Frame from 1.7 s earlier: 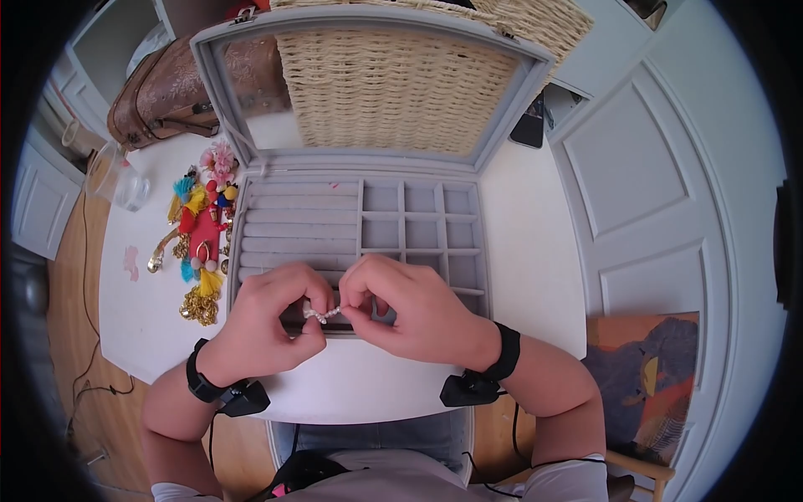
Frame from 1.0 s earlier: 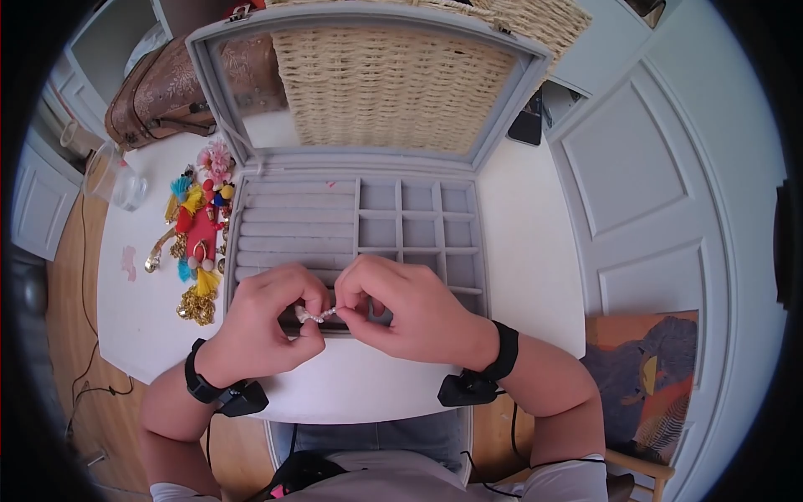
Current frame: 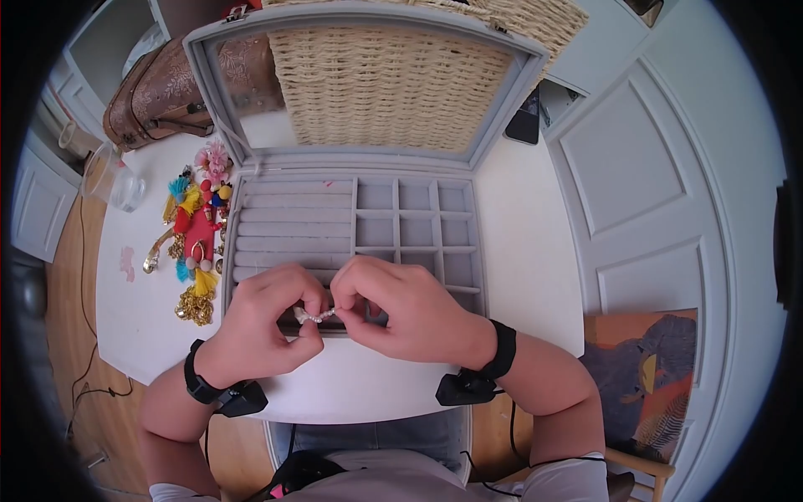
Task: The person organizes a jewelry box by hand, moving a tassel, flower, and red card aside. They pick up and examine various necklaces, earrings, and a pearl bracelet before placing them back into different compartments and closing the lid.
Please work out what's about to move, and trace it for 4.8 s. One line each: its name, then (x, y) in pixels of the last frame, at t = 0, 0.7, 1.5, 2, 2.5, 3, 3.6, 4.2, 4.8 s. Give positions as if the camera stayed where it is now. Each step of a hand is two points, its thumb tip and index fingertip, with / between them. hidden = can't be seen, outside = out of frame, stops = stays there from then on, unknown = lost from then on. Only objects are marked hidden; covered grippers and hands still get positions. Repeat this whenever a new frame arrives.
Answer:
pearl strand earring: (314, 316) (313, 318) (315, 317) (319, 312) (318, 302) (199, 195) hidden hidden hidden
left hand: (307, 324)/(308, 311) (306, 326)/(307, 313) (307, 323)/(310, 312) (309, 319)/(314, 310) (313, 311)/(316, 300) (186, 195)/(194, 181) (172, 186)/(178, 173) (185, 198)/(188, 180) (192, 206)/(188, 195)
right hand: (347, 314)/(351, 302) (345, 314)/(354, 303) (344, 315)/(353, 303) (348, 315)/(353, 301) (350, 306)/(354, 292) (348, 307)/(350, 293) (424, 225)/(427, 203) (394, 246)/(385, 226) (393, 248)/(384, 232)

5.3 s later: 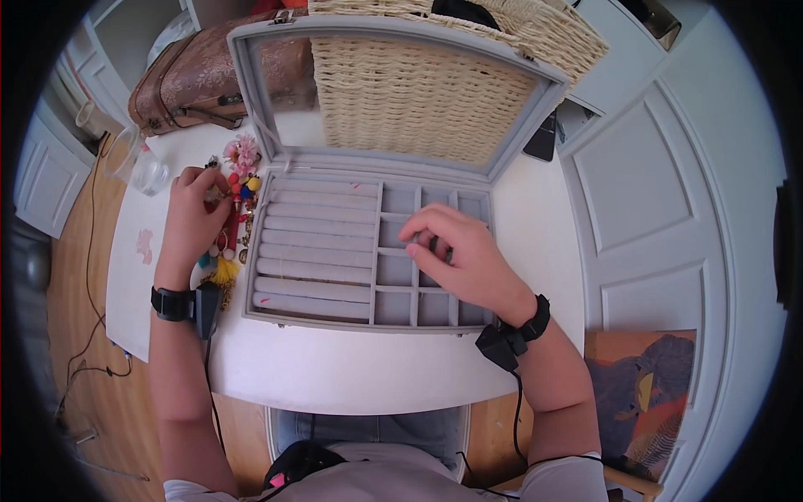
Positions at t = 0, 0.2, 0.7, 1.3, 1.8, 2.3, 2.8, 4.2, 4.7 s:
left hand: (222, 201)/(219, 189) (222, 196)/(220, 185) (219, 196)/(218, 187) (218, 203)/(213, 201) (218, 205)/(214, 205) (213, 208)/(219, 181) (217, 217)/(216, 200) (204, 189)/(209, 178) (210, 176)/(219, 168)

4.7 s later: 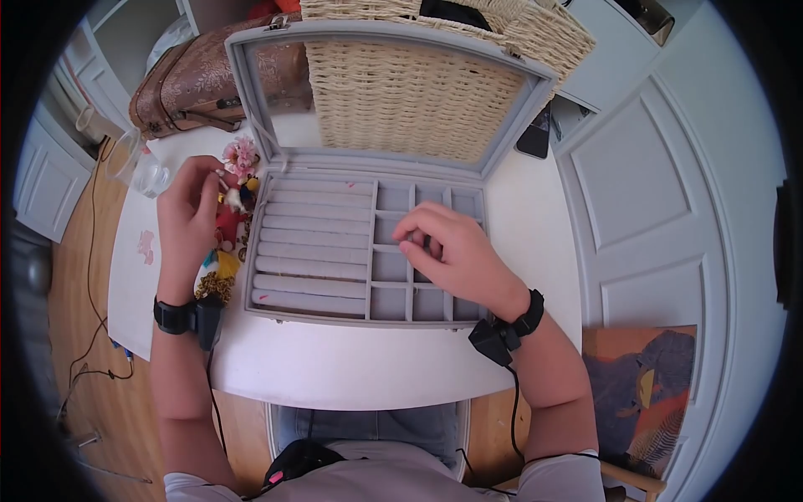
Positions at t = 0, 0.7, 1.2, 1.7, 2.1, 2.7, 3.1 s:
pearl earring with white flower: (233, 197) (222, 179) (236, 181) (229, 181) (222, 178) (218, 183) hidden

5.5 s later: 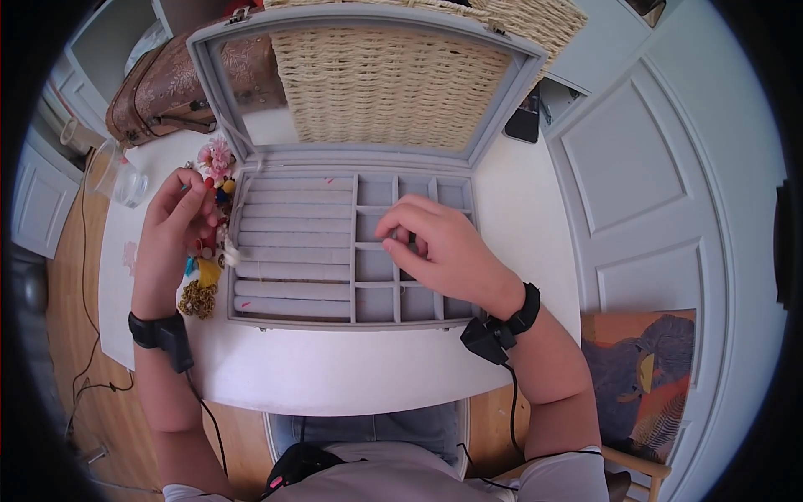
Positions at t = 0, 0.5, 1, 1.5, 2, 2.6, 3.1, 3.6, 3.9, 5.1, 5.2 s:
pearl earring with white flower: (230, 252) (233, 252) (244, 242) (256, 232) (316, 286) (324, 282) (324, 280) (319, 278) (320, 277) (321, 285) (321, 284)
left hand: (200, 185)/(203, 192) (228, 258)/(246, 236) (230, 240)/(233, 224) (258, 254)/(240, 238) (305, 300)/(306, 280) (308, 297)/(308, 285) (303, 286)/(304, 275) (305, 294)/(305, 280) (306, 288)/(306, 274) (308, 299)/(306, 286) (309, 296)/(305, 284)
right hand: (391, 246)/(390, 238) (390, 245)/(384, 238) (391, 245)/(388, 237) (390, 247)/(388, 239) (357, 333)/(315, 298) (361, 315)/(330, 298) (362, 308)/(335, 296) (362, 315)/(319, 297) (362, 314)/(318, 294) (364, 314)/(321, 300) (365, 312)/(323, 298)

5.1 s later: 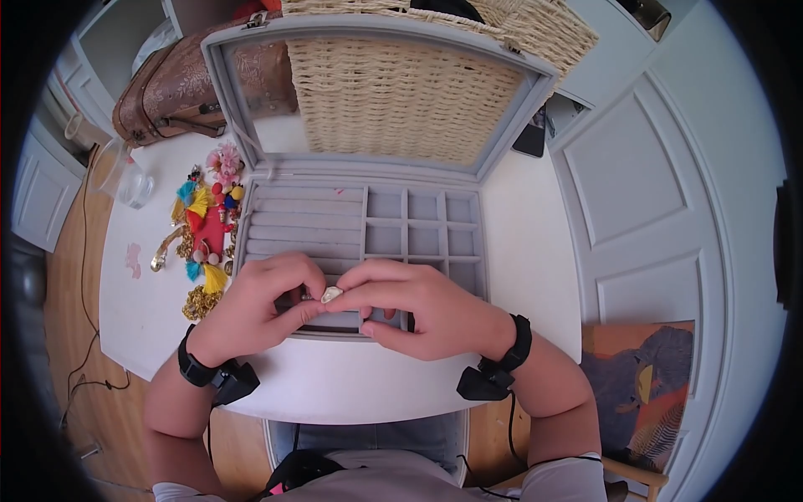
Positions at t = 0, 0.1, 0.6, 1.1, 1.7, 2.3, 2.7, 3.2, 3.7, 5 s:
pearl strand earring: hidden hidden hidden (320, 285) (388, 212) (378, 206) stops
pearl earring with white flower: (330, 295) (330, 294) (334, 290) (342, 288) (398, 212) (392, 198) stops
left hand: (317, 309)/(316, 296) (318, 306)/(315, 294) (316, 295)/(317, 283) (317, 293)/(316, 281) (305, 281)/(311, 269) (220, 193)/(226, 190) (194, 194)/(193, 170) (191, 183)/(191, 171) (187, 199)/(189, 175) (180, 233)/(176, 219)
right hand: (373, 325)/(332, 311) (374, 323)/(333, 309) (373, 319)/(342, 308) (373, 313)/(349, 300) (393, 256)/(389, 233) (406, 246)/(401, 208) (400, 253)/(393, 226) (396, 256)/(390, 231) (395, 258)/(390, 233) (393, 261)/(390, 238)

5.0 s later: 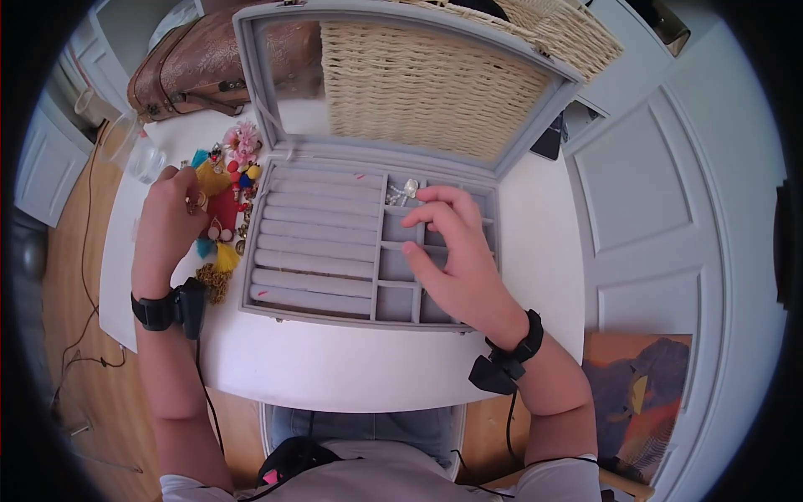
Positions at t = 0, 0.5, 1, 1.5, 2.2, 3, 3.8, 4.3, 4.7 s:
gold chain fringe earring: (197, 202) (188, 185) (324, 278) (344, 308) (371, 281) (473, 184) (460, 189) (446, 197) (441, 197)
left hand: (191, 210)/(189, 195) (183, 197)/(188, 169) (293, 274)/(284, 263) (330, 310)/(333, 298) (343, 297)/(356, 272) (331, 275)/(339, 273) (333, 281)/(341, 276) stops
right hand: (409, 250)/(409, 227) (409, 250)/(409, 229) (377, 330)/(355, 243) (375, 356)/(351, 328) (385, 301)/(376, 290) (491, 186)/(493, 175) (474, 190)/(468, 177) (456, 199)/(454, 189) (456, 200)/(451, 182)

